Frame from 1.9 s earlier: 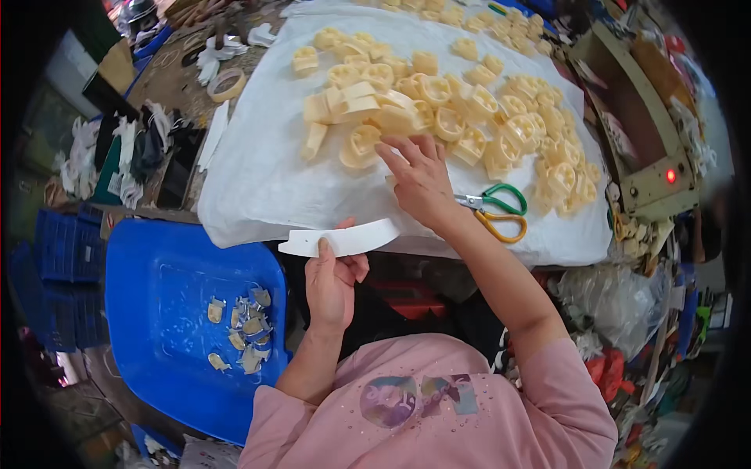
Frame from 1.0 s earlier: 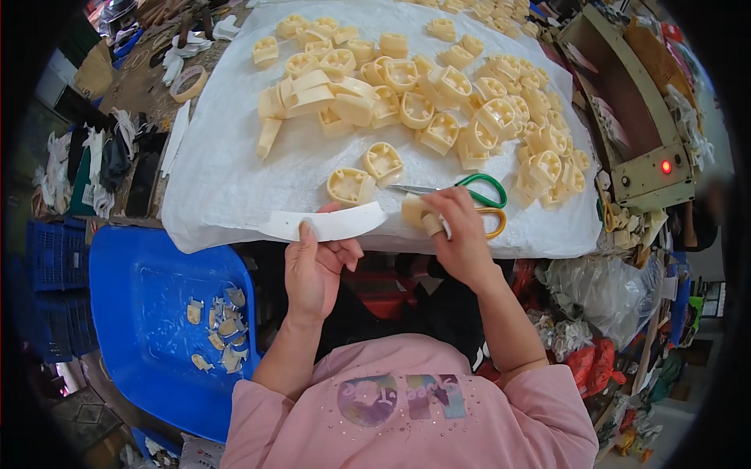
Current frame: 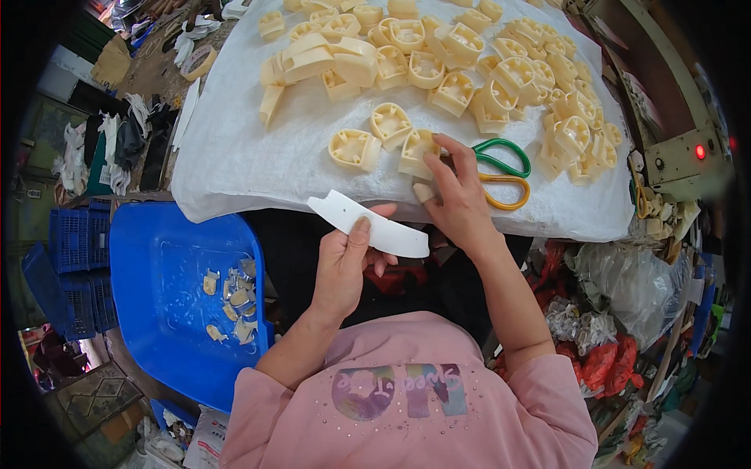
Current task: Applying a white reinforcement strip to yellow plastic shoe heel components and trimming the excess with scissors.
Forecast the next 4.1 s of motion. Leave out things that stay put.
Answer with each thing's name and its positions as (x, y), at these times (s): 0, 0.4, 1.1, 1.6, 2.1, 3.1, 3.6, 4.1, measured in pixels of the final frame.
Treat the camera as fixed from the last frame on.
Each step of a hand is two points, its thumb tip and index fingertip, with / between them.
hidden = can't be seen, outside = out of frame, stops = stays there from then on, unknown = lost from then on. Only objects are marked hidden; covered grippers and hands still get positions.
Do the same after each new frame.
white curved strip with silver face: (370, 229) (389, 240) (407, 257) (375, 242) (349, 227) (349, 199) (364, 209) (364, 213)
yellow plastic shoe heel: (419, 154) (428, 158) (428, 162) (428, 162) (428, 162) (447, 200) (418, 232) (413, 222)
left hand: (361, 219)/(389, 213) (390, 229)/(411, 232) (409, 265)/(417, 266) (375, 230)/(396, 238) (332, 212)/(363, 213) (322, 192)/(355, 179) (365, 209)/(405, 190) (367, 213)/(401, 194)
right hand: (432, 187)/(434, 160) (434, 188)/(431, 165) (422, 255)/(416, 220) (418, 270)/(415, 241) (457, 229)/(460, 214) (453, 216)/(461, 185) (433, 233)/(438, 219) (423, 235)/(429, 210)

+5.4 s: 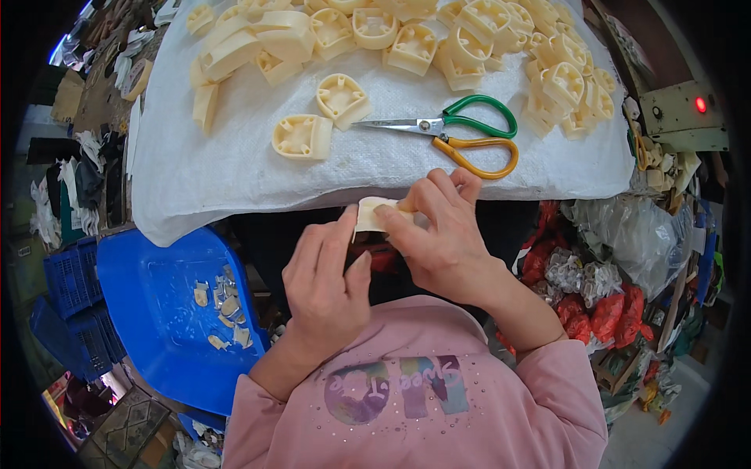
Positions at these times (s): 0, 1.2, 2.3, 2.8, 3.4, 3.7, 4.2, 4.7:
white curved strip with silver face: (368, 215) (379, 234) (375, 227) (387, 203) (396, 221) (386, 221) (402, 235) (388, 241)
yellow plastic shoe heel: (385, 216) (391, 236) (391, 237) (368, 229) (396, 242) (386, 240) (399, 257) (384, 235)
left hand: (362, 244)/(353, 208) (371, 256)/(366, 236) (392, 256)/(374, 247) (362, 253)/(355, 256) (388, 273)/(385, 278) (385, 269)/(384, 273) (390, 271)/(383, 274) (377, 244)/(365, 238)
right hand: (401, 240)/(379, 225) (405, 251)/(389, 229) (410, 251)/(384, 242) (429, 250)/(433, 217) (447, 238)/(423, 222) (423, 250)/(404, 226) (415, 262)/(390, 208) (420, 213)/(414, 160)

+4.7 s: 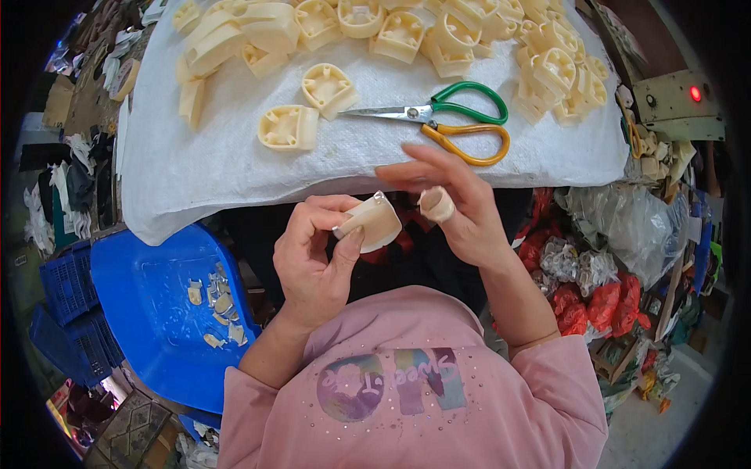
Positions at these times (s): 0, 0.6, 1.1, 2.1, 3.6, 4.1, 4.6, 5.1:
white curved strip with silver face: (375, 230) (394, 232) (394, 223) (383, 213) (375, 203) (371, 186) (366, 187) (389, 245)
yellow plastic shoe heel: (371, 224) (391, 231) (388, 223) (377, 237) (377, 230) (379, 221) (376, 221) (383, 218)
left hand: (363, 233)/(351, 227) (378, 230)/(367, 221) (385, 229)/(373, 226) (361, 213)/(378, 178) (340, 194)/(367, 187) (342, 211)/(371, 165) (319, 202)/(358, 160) (411, 249)/(379, 180)
right hand: (407, 200)/(400, 146) (399, 216)/(400, 203) (428, 188)/(414, 158) (382, 268)/(383, 191) (392, 234)/(369, 187) (414, 195)/(372, 182) (404, 202)/(393, 169) (418, 192)/(405, 185)

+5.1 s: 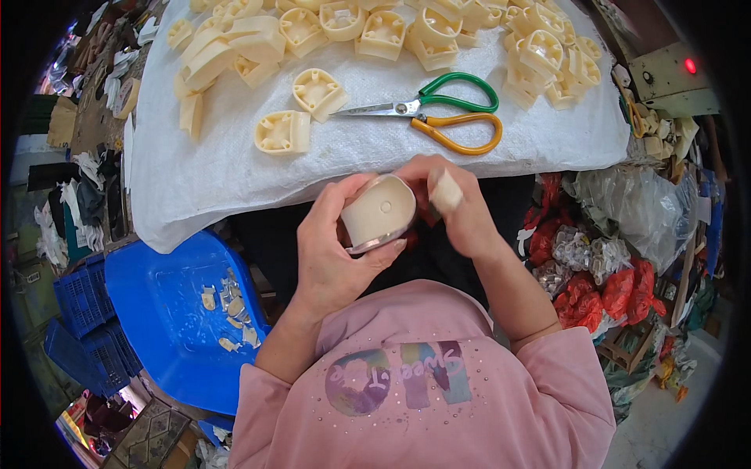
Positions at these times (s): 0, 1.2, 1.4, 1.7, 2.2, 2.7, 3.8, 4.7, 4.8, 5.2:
white curved strip with silver face: (385, 238) (390, 177) (385, 176) (389, 191) (305, 192) (349, 219) (319, 226) (336, 233) (335, 234) (330, 231)
yellow plastic shoe heel: (378, 212) (382, 209) (381, 205) (376, 202) (329, 188) (365, 206) (337, 203) (345, 207) stops
scissors with green and yellow handles: (414, 109) (414, 109) (414, 109) (414, 109) (414, 109) (414, 109) (479, 135) (440, 238) stops
left hand: (407, 241)/(372, 176) (391, 211)/(374, 180) (387, 213)/(370, 182) (395, 221)/(366, 152) (287, 190)/(335, 151) (315, 205)/(362, 175) (366, 234)/(328, 168) (360, 226)/(337, 181) stops
right hand: (410, 184)/(398, 179) (398, 203)/(387, 164) (386, 216)/(390, 160) (382, 213)/(389, 158) (398, 213)/(396, 181) (396, 215)/(394, 203) (488, 169)/(480, 111) (443, 277)/(437, 242) (442, 278)/(435, 244) (450, 283)/(435, 249)

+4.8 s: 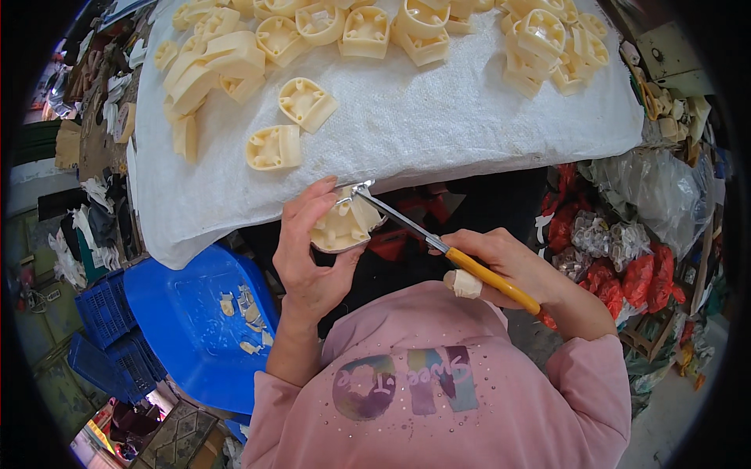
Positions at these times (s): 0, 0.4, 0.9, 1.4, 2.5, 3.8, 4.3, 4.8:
white curved strip with silver face: (334, 247) (330, 244) (310, 243) (326, 248) (374, 167) stops
yellow plastic shoe heel: (343, 219) (346, 221) (327, 219) (342, 224) (380, 145) (376, 146) (378, 142) (382, 143)
scissors with green and yellow handles: (441, 246) (442, 250) (469, 250) (467, 238) (500, 107) (494, 85) (518, 105) (520, 110)
left hand: (364, 235)/(330, 195) (366, 237)/(328, 191) (355, 244)/(315, 184) (358, 247)/(336, 192) (372, 178)/(371, 119) stops
right hand: (446, 287)/(440, 251) (457, 290)/(441, 255) (476, 278)/(473, 224) (493, 250)/(480, 216) (490, 134)/(472, 76) (462, 105)/(461, 53) (499, 132)/(494, 76) (492, 139)/(484, 76)

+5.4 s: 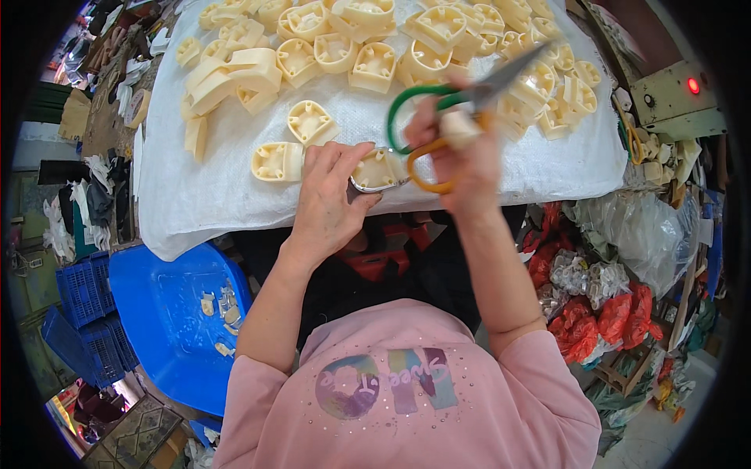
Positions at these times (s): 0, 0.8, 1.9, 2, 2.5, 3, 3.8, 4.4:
white curved strip with silver face: (365, 188) (217, 279) hidden hidden hidden hidden hidden hidden
yellow plastic shoe heel: (375, 169) (214, 273) hidden hidden hidden hidden hidden hidden
scissors with green and yellow handles: (481, 94) (424, 141) (428, 120) stops
left hand: (369, 198)/(371, 147) (228, 276)/(203, 271) (374, 177)/(378, 153) (377, 171)/(376, 147) (388, 173)/(374, 150) (381, 170)/(369, 147) (390, 165)/(377, 145) (382, 186)/(373, 158)
right hand: (445, 120)/(443, 74) (429, 168)/(430, 120) (594, 84)/(605, 63) (608, 64)/(614, 50) (626, 44)/(635, 38) (610, 19)/(609, 9) (610, 12)/(609, 7) (636, 14)/(634, 8)

